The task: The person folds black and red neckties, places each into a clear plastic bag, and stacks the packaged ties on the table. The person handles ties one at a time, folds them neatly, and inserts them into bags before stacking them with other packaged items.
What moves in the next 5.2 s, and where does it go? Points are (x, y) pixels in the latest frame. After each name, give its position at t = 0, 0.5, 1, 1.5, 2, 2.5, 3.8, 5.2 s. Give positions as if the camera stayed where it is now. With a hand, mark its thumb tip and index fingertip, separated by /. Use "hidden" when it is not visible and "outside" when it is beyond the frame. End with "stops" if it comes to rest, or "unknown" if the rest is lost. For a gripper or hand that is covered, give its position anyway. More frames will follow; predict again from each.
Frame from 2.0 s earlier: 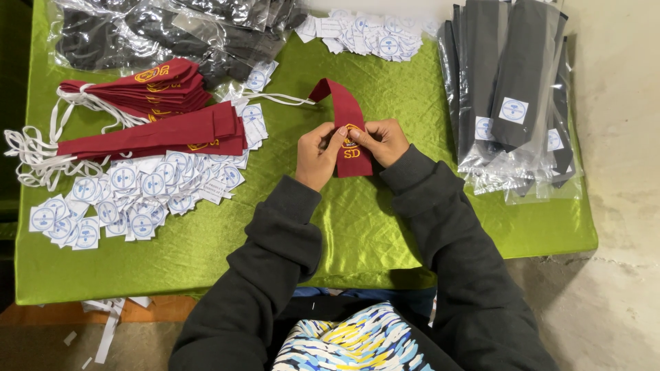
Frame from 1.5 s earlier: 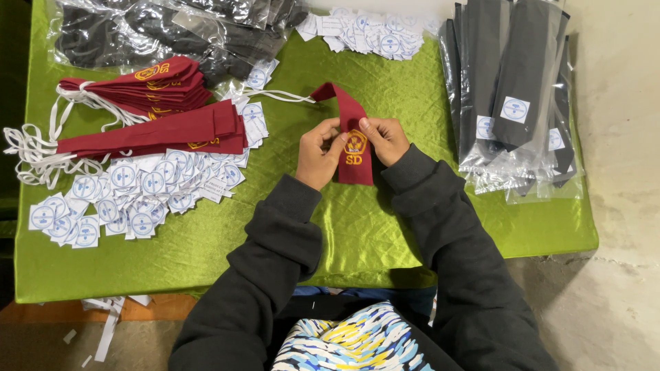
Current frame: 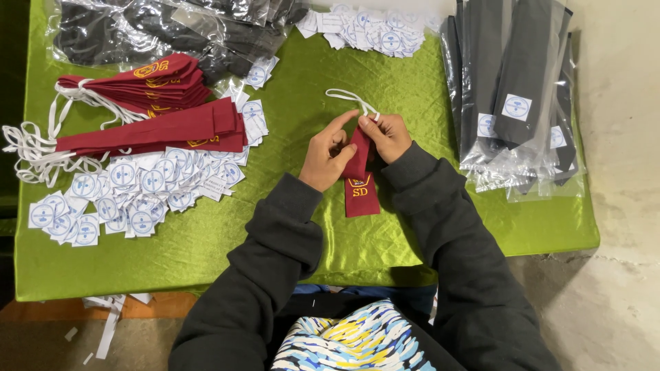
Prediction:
red necktie with yellow SD emblem and white loop: (357, 161) (329, 139) (337, 126) (320, 115) (312, 130) (311, 129) (364, 98) (326, 111)
left hand: (352, 145)/(358, 111) (313, 116)/(322, 122) (336, 114)/(341, 119) (324, 111)/(326, 99) (340, 123)/(335, 104) (326, 117)/(331, 111) (205, 108)/(167, 107) (359, 146)/(343, 110)
right hand: (362, 117)/(360, 135) (333, 176)/(341, 163) (344, 151)/(339, 143) (366, 117)/(368, 108) (361, 124)/(362, 101) (362, 117)/(360, 133) (416, 96)/(424, 76) (363, 125)/(374, 95)

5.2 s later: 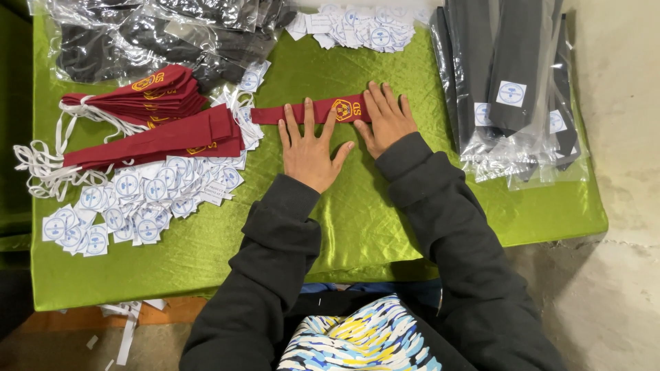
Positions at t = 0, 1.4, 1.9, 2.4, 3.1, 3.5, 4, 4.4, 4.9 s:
red necktie with yellow SD emblem and white loop: (318, 111) (319, 108) (323, 105) (342, 96) (343, 97) (340, 108) (338, 119) (343, 122) (347, 147)
left hand: (352, 144)/(333, 109) (323, 129)/(320, 112) (351, 140)/(339, 128) (337, 131)/(333, 113) (339, 135)/(303, 100) (349, 150)/(310, 95) (346, 138)/(337, 112) (342, 138)/(332, 106) (351, 150)/(344, 108)
right hand: (355, 123)/(365, 92) (357, 119)/(364, 95) (343, 130)/(341, 112) (368, 104)/(370, 83) (345, 132)/(349, 136) (344, 127)/(345, 124) (344, 129)/(354, 140) (341, 127)/(351, 142) (339, 121)/(340, 124)

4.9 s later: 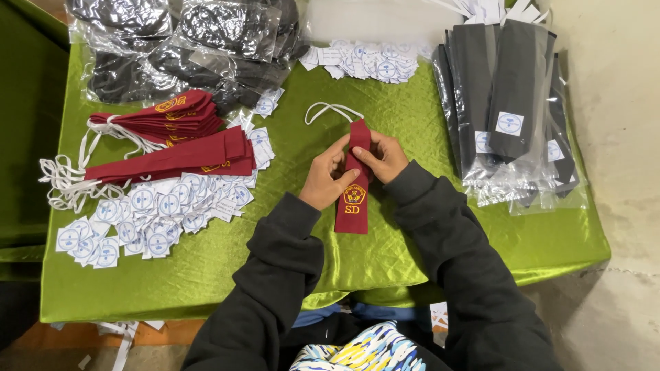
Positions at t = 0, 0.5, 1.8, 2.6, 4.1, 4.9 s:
red necktie with yellow SD emblem and white loop: (356, 168) (358, 177) (348, 190) (332, 146) (345, 146) (356, 166)
left hand: (359, 171)/(353, 132) (356, 170)/(353, 133) (356, 166)/(361, 174) (329, 135)/(349, 144) (343, 153)/(342, 132) (345, 162)/(344, 136)
right hand: (348, 144)/(350, 146) (353, 141)/(358, 150) (354, 159)/(345, 151) (354, 156)/(346, 141) (360, 143)/(362, 163) (348, 145)/(353, 157)

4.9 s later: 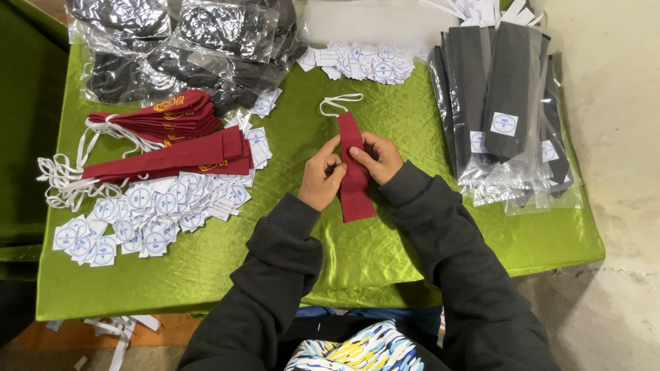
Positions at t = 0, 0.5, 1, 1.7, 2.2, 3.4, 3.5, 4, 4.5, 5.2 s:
red necktie with yellow SD emblem and white loop: (353, 166) (358, 166) (357, 186) (356, 211) (353, 208) (371, 207) (370, 207) (364, 205) stops
left hand: (342, 162)/(341, 136) (349, 164)/(349, 142) (347, 174)/(352, 138) (343, 154)/(342, 139) (342, 157)/(339, 151) (355, 163)/(358, 150) (353, 161)/(357, 148) (337, 149)/(344, 142) (343, 164)/(349, 151) (356, 161)/(348, 160)
right hand: (345, 145)/(349, 157) (360, 139)/(362, 159) (360, 140)/(359, 155) (346, 155)/(352, 162) (348, 151)/(355, 144) (344, 161)/(355, 148) (347, 155)/(356, 134) (349, 155)/(349, 144) (347, 155)/(342, 143) (353, 148)/(349, 148)

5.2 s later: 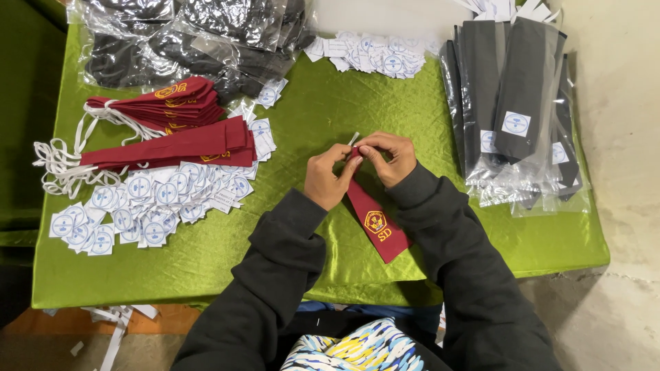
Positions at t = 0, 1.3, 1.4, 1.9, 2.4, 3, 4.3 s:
red necktie with yellow SD emblem and white loop: (366, 205) (375, 184) (375, 186) (370, 188) (361, 191) stops
left hand: (362, 157)/(354, 155) (372, 206)/(377, 205) (371, 210)/(375, 208) (365, 207)/(365, 196) (345, 194)/(345, 196) (346, 134)/(350, 117) (351, 136)/(355, 116)
right hand: (360, 144)/(356, 143) (379, 115)/(375, 114) (378, 116)/(374, 116) (375, 120)/(370, 118) (365, 129)/(365, 123) (364, 125)/(367, 121) (358, 130)/(356, 131)

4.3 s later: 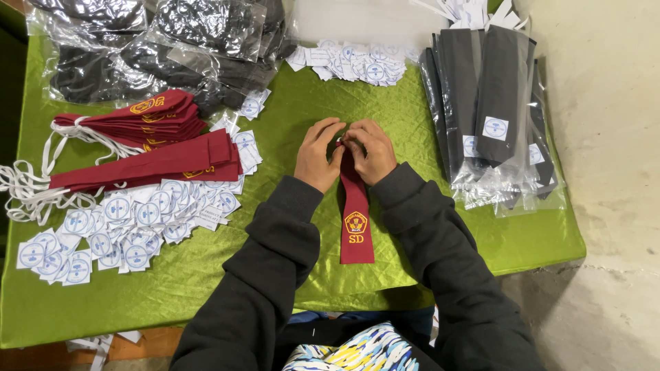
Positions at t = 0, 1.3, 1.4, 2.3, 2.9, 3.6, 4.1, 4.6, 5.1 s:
left hand: (340, 145)/(344, 124) (362, 201)/(359, 204) (359, 205)/(353, 210) (354, 218)/(349, 215) (360, 217)/(348, 211) (349, 215)/(339, 198) (345, 216)/(341, 223) (346, 157)/(335, 129) (338, 145)/(335, 133)
right hand: (346, 138)/(345, 140) (351, 134)/(353, 131) (353, 132)/(355, 129) (356, 129)/(358, 129) (356, 129)/(356, 128) (352, 132)/(354, 130) (349, 137)/(352, 135) stops

